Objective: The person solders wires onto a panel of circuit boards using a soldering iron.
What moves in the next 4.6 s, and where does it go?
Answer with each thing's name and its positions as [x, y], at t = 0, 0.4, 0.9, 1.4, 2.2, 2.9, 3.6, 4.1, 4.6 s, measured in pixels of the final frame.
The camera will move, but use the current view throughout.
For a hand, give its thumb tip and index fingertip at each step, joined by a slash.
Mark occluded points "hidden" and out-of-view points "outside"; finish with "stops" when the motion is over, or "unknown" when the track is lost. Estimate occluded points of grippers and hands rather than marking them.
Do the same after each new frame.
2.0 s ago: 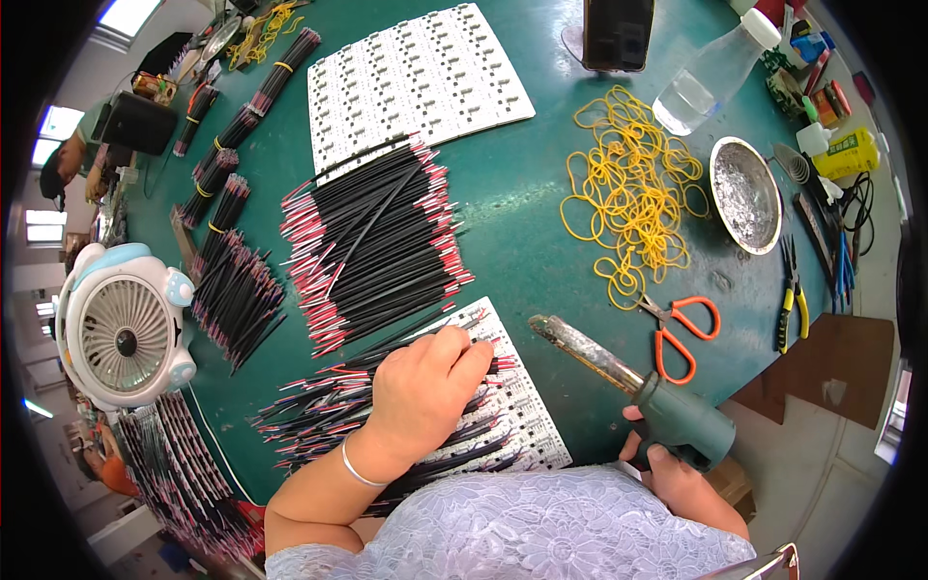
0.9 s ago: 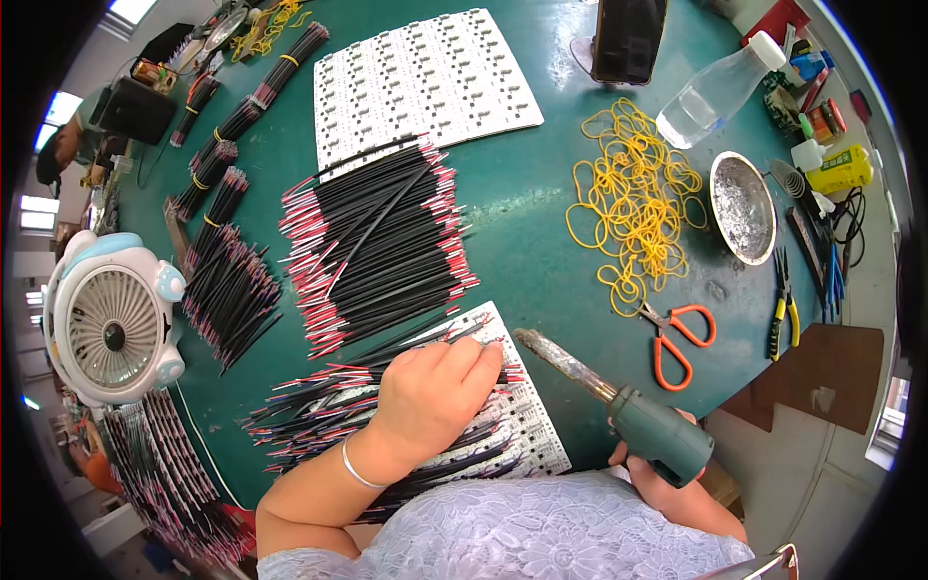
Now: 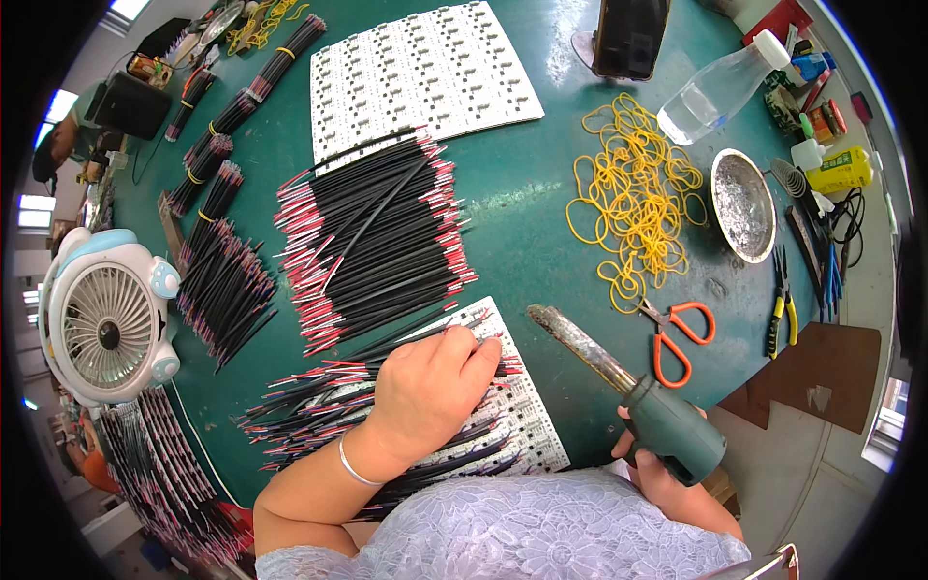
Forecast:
green soldering iron: [644, 396] [625, 401] [623, 401] [625, 407] [797, 361] [647, 417] [643, 412] [624, 413] [640, 410]
small bunch of black wires with red and white ends: [362, 380] [362, 379] [362, 380] [361, 376] [358, 380] [373, 410] [380, 403] stops
left hand: [480, 365]/[492, 346] [481, 365]/[495, 350] [478, 366]/[492, 351] [477, 366]/[493, 352] [468, 367]/[489, 350] [481, 395]/[500, 373] [492, 389]/[504, 368] [484, 389]/[503, 369] [483, 388]/[505, 369]
right hand: [625, 447]/[621, 428] [620, 446]/[613, 430] [617, 448]/[618, 426] [617, 452]/[614, 440] [759, 405]/[763, 368] [635, 463]/[628, 440] [636, 456]/[628, 431] [619, 461]/[614, 448] [626, 457]/[623, 444]

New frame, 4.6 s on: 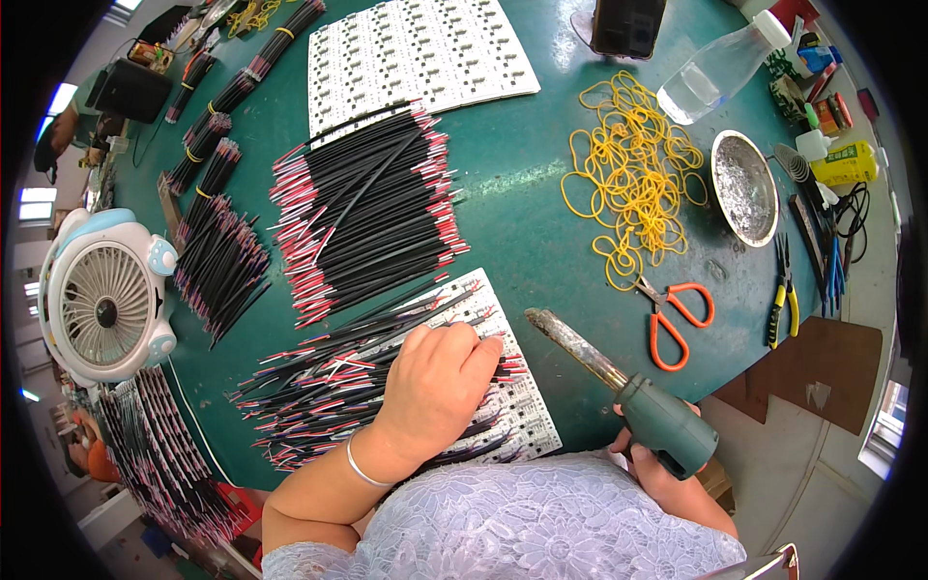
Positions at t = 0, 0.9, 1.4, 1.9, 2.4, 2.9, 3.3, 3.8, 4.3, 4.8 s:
green soldering iron: [635, 393] [638, 397] [618, 404] [662, 393] [645, 417] [625, 418] [614, 417] [624, 419] [637, 422] [616, 422]
small bunch of black wires with red and white ends: [371, 376] [372, 375] [370, 375] [369, 374] [370, 402] [380, 398] stops
left hand: [475, 364]/[497, 344] [484, 364]/[498, 349] [481, 367]/[499, 352] [480, 371]/[498, 353] [479, 395]/[497, 378] [484, 387]/[506, 368] stops
right hand: [620, 441]/[617, 428] [620, 447]/[618, 428] [613, 449]/[611, 431] [636, 443]/[633, 418] [631, 461]/[625, 445] [617, 462]/[613, 444] [613, 462]/[610, 445] [616, 465]/[613, 445] [618, 463]/[616, 447] [621, 456]/[615, 444]

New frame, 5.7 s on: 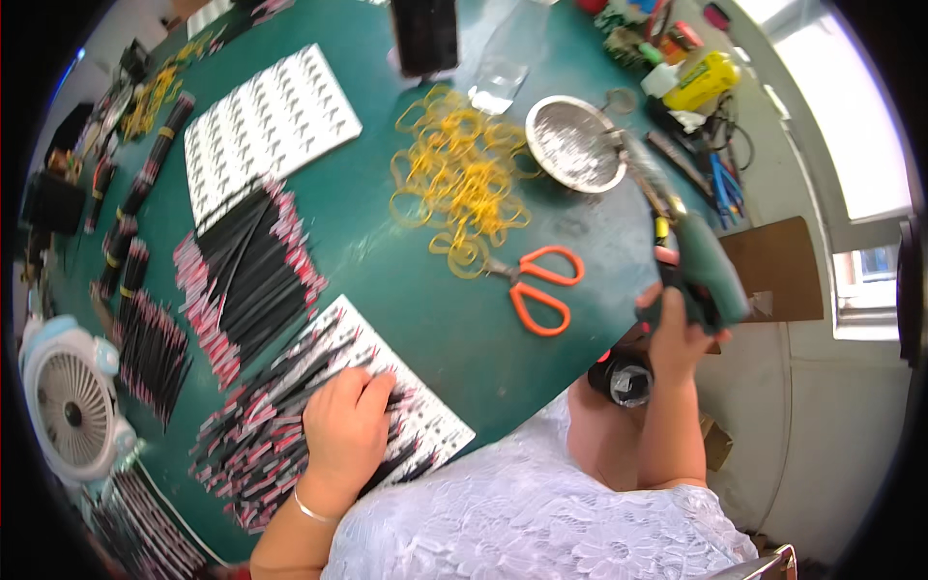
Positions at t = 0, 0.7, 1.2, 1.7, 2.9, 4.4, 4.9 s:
green soldering iron: [690, 232] [546, 396] [541, 393] [554, 404] [665, 324] [569, 412] [555, 415]
small bunch of black wires with red and white ends: [297, 413] [306, 426] [305, 426] [303, 426] [292, 433] [316, 449] [315, 448]
left hand: [377, 403]/[387, 379] [396, 396]/[405, 375] [396, 398]/[405, 376] [394, 397]/[405, 378] [396, 419]/[395, 404] [409, 412]/[419, 393] [403, 414]/[421, 395]
right hand: [667, 285]/[671, 251] [548, 433]/[539, 421] [545, 430]/[538, 418] [553, 435]/[541, 424] [647, 381]/[634, 326] [563, 445]/[552, 425] [563, 439]/[553, 429]

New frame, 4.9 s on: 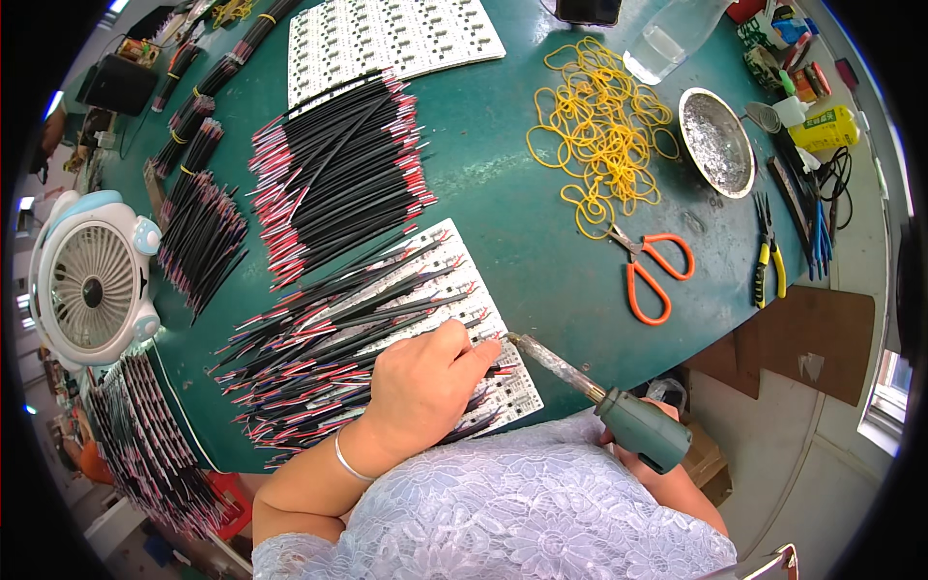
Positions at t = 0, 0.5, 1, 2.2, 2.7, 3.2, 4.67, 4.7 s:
green soldering iron: [612, 406] [624, 407] [612, 410] [621, 419] [622, 416] [609, 414] [625, 425] [624, 425]
small bunch of black wires with red and white ends: [360, 381] [360, 379] [360, 377] [372, 394] stops
left hand: [467, 365]/[494, 350] [465, 363]/[491, 350] [472, 363]/[493, 353] [478, 384]/[501, 364] [485, 384]/[504, 371] [482, 382]/[500, 366] stops
right hand: [612, 433]/[605, 420] [613, 439]/[605, 424] [607, 441]/[603, 429] [609, 451]/[606, 437] [611, 446]/[608, 439] [612, 440]/[605, 437] [611, 455]/[608, 446] [611, 456]/[609, 446]

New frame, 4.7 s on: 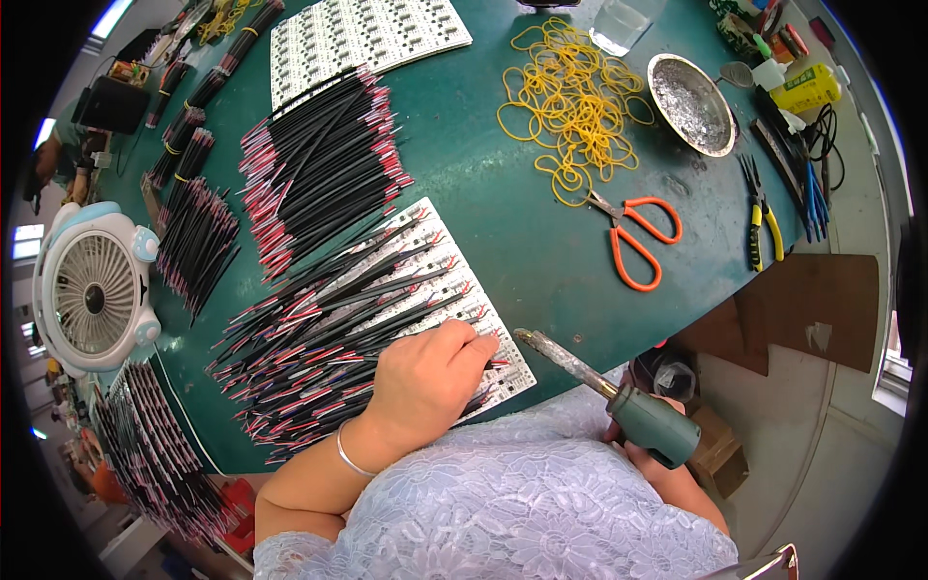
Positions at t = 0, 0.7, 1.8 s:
green soldering iron: [625, 402] [642, 401] [652, 395]
small bunch of black wires with red and white ends: [364, 377] [364, 379] [370, 401]
left hand: [468, 361]/[490, 346] [467, 363]/[489, 348] [473, 386]/[498, 364]
right hand: [614, 434]/[611, 425] [620, 435]/[616, 406] [638, 446]/[629, 414]

